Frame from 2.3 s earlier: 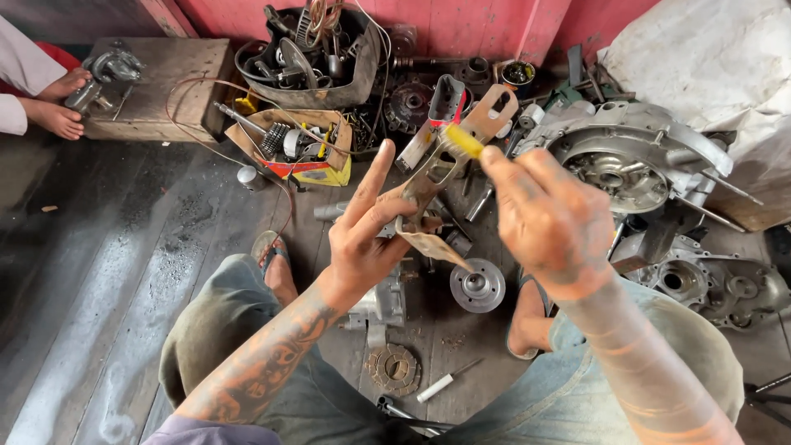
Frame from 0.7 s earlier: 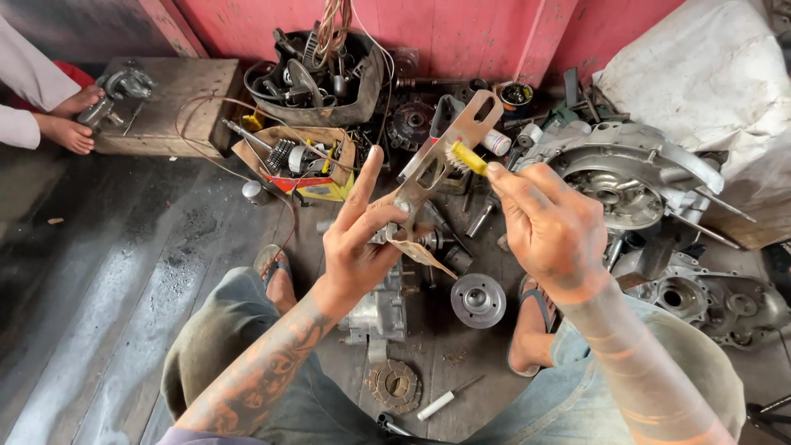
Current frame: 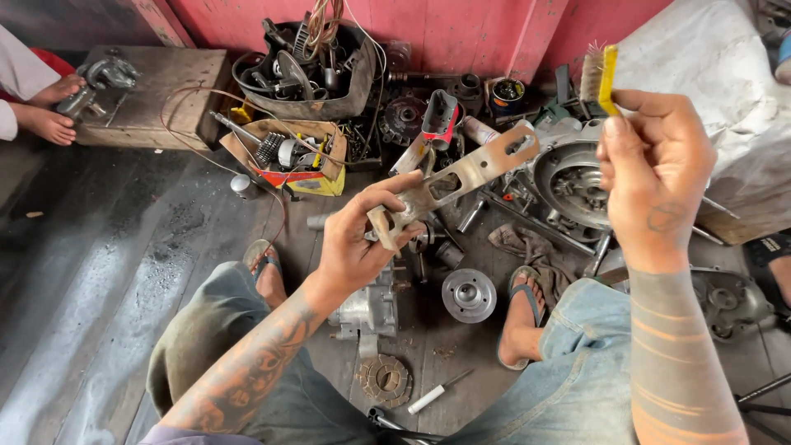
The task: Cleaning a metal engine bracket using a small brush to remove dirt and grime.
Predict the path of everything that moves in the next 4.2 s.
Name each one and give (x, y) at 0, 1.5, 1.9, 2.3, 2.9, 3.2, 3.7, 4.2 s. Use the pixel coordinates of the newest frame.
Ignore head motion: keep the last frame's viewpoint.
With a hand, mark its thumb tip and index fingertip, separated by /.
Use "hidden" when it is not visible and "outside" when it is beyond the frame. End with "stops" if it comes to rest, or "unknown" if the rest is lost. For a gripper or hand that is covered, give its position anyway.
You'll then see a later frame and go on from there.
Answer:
bent slotted metal bracket: (439, 188) (455, 302) (433, 327) (425, 304) (376, 215) (369, 202) (380, 198) (373, 192)
yellow wire brush: (608, 101) (498, 196) (487, 219) (468, 194) (406, 231) (417, 187) (422, 186) (426, 186)
left hand: (421, 234)/(399, 211) (465, 272)/(452, 275) (461, 270)/(452, 267) (428, 230)/(435, 260) (378, 263)/(368, 224) (390, 242)/(370, 217) (409, 224)/(380, 208) (396, 207)/(374, 211)
right hand: (605, 130)/(612, 104) (484, 227)/(479, 216) (472, 242)/(465, 229) (460, 213)/(453, 202) (416, 243)/(392, 214) (438, 218)/(415, 196) (419, 249)/(399, 249) (452, 214)/(423, 196)

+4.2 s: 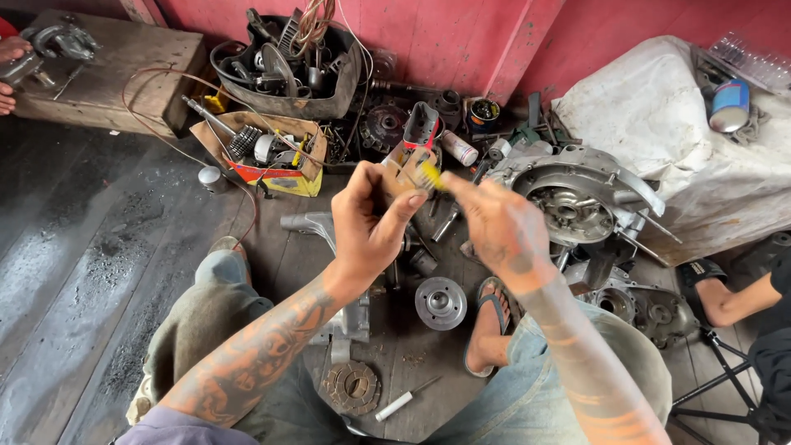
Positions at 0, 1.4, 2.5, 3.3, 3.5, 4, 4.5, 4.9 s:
bent slotted metal bracket: (402, 179) (420, 177) (425, 203) (422, 215) (422, 213) (426, 218) (442, 225) (434, 225)
yellow wire brush: (440, 182) hidden (533, 185) (521, 179) (551, 165) (509, 185) (526, 177) (482, 214)
left hand: (425, 195)/(398, 198) (436, 192)/(409, 197) (446, 218)/(418, 207) (447, 245)/(420, 222) (447, 249)/(420, 228) (456, 256)/(425, 231) (458, 249)/(435, 229) (447, 239)/(434, 226)
right hand: (462, 210)/(435, 191) (435, 243)/(415, 235) (493, 187)/(474, 191) (484, 183)/(480, 181) (493, 175)/(491, 173) (486, 187)/(480, 185) (484, 194)/(483, 191) (451, 236)/(463, 231)

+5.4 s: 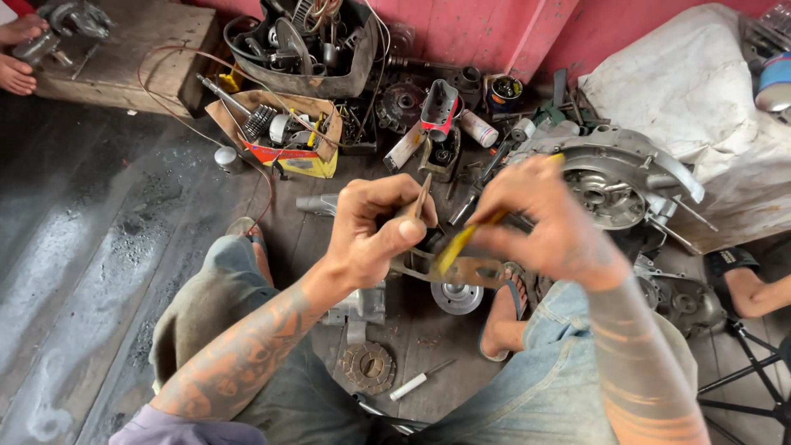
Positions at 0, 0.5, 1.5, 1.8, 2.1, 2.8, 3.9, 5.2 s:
bent slotted metal bracket: (423, 257) (441, 255) (455, 273) (448, 261) (444, 230) (436, 211) (428, 225) (433, 246)
yellow wire brush: (488, 220) (522, 194) (505, 199) (501, 195) (513, 177) (543, 165) (562, 162) (510, 204)
left hand: (425, 224)/(430, 229) (445, 275)/(438, 253) (475, 324)/(455, 269) (469, 307)/(448, 253) (468, 272)/(443, 233) (463, 250)/(437, 227) (468, 281)/(437, 248) (453, 268)/(436, 237)
right hand: (468, 230)/(482, 224) (482, 215)/(491, 213) (482, 203)/(491, 205) (475, 193)/(483, 196) (490, 178)/(497, 185) (500, 172)/(507, 176) (490, 178)/(494, 173) (470, 209)/(475, 212)

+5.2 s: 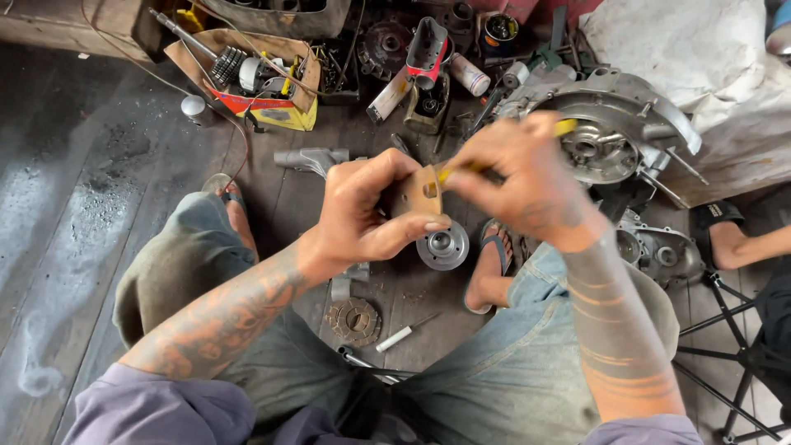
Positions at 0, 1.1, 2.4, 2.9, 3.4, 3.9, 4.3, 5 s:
bent slotted metal bracket: (417, 198) (411, 204) (391, 240) (387, 229) (388, 226) (400, 230) (424, 228) (429, 234)
yellow wire brush: (501, 153) (474, 163) (468, 179) (515, 138) (536, 130) (484, 102) (516, 90) (531, 106)
left hand: (438, 221)/(420, 188) (425, 247)/(415, 207) (343, 163)/(393, 184) (338, 144)/(408, 154) (323, 107)/(400, 145) (385, 121)/(454, 168) (445, 169)/(473, 157) (461, 190)/(467, 203)
right hand: (458, 159)/(463, 163) (436, 188)/(445, 190) (438, 204)/(441, 196) (451, 165)/(458, 163) (465, 152)/(472, 150) (466, 140)/(461, 102) (498, 101)/(485, 116) (509, 115)/(499, 127)

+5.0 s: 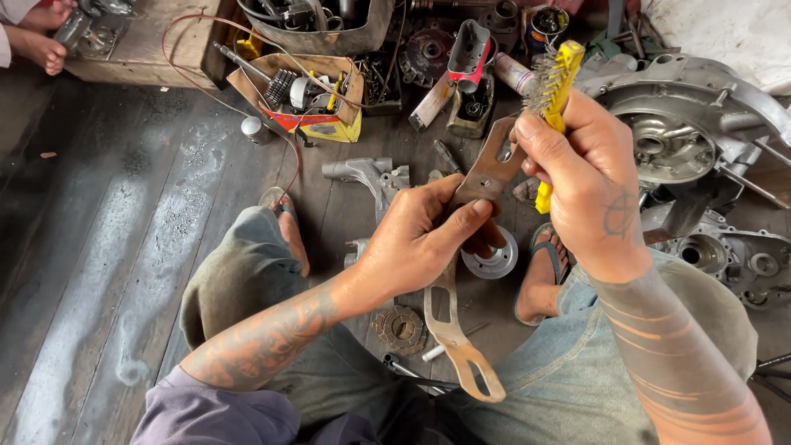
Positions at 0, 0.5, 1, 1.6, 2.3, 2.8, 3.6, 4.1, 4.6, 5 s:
bent slotted metal bracket: (451, 253) (482, 194) (443, 141) (442, 150) (452, 161) (457, 175) (447, 168) (449, 168) (455, 165) (453, 161)
yellow wire brush: (555, 117) (605, 86) (522, 151) (484, 159) (627, 125) (647, 117) (622, 128) (565, 154) (576, 159) (688, 102)
left hand: (483, 207)/(491, 220) (469, 197)/(496, 178) (428, 156)/(453, 125) (432, 162)/(454, 137) (436, 172)/(465, 157) (432, 169)/(453, 155) (423, 160)/(443, 155) (425, 160)/(444, 157) (426, 158)/(447, 153) (425, 159)/(448, 161)
right hand: (531, 128)/(521, 140) (580, 89)/(576, 90) (521, 175)/(519, 127) (507, 175)/(476, 139) (563, 126)/(535, 119) (555, 114)/(539, 134) (529, 136)/(510, 142) (497, 163)/(484, 163) (513, 143)/(495, 145) (589, 100)/(579, 130)

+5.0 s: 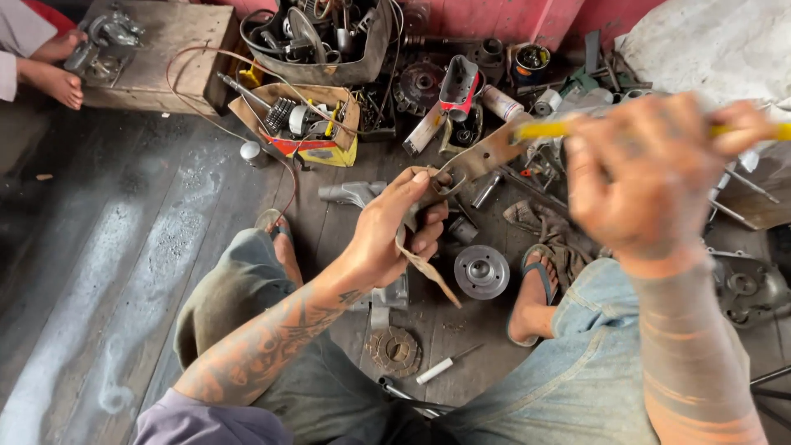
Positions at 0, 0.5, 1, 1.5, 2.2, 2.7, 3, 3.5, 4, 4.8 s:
bent slotted metal bracket: (447, 180) (445, 187) (448, 187) (447, 184) (448, 189) (440, 182) (441, 175) (441, 175) (442, 174) (463, 190)
yellow wire brush: (655, 130) (608, 160) (604, 164) (667, 143) (568, 178) (629, 156) (573, 174) (586, 151) (611, 142) (683, 127)
left hand: (421, 178)/(442, 181) (422, 180)/(443, 186) (425, 178)/(446, 187) (423, 176)/(445, 186) (424, 181)/(435, 191) (429, 182)/(433, 165) (441, 189)/(434, 165) (436, 193)/(431, 171) (432, 194)/(430, 170) (446, 224)/(451, 205)
right hand: (569, 127)/(561, 154) (540, 154)/(524, 159) (544, 148)/(536, 171) (568, 138)/(551, 144) (506, 173)/(499, 174) (567, 142)/(560, 124) (554, 151)/(551, 124) (547, 146)/(542, 121) (573, 138)/(572, 112) (592, 139)/(575, 140)

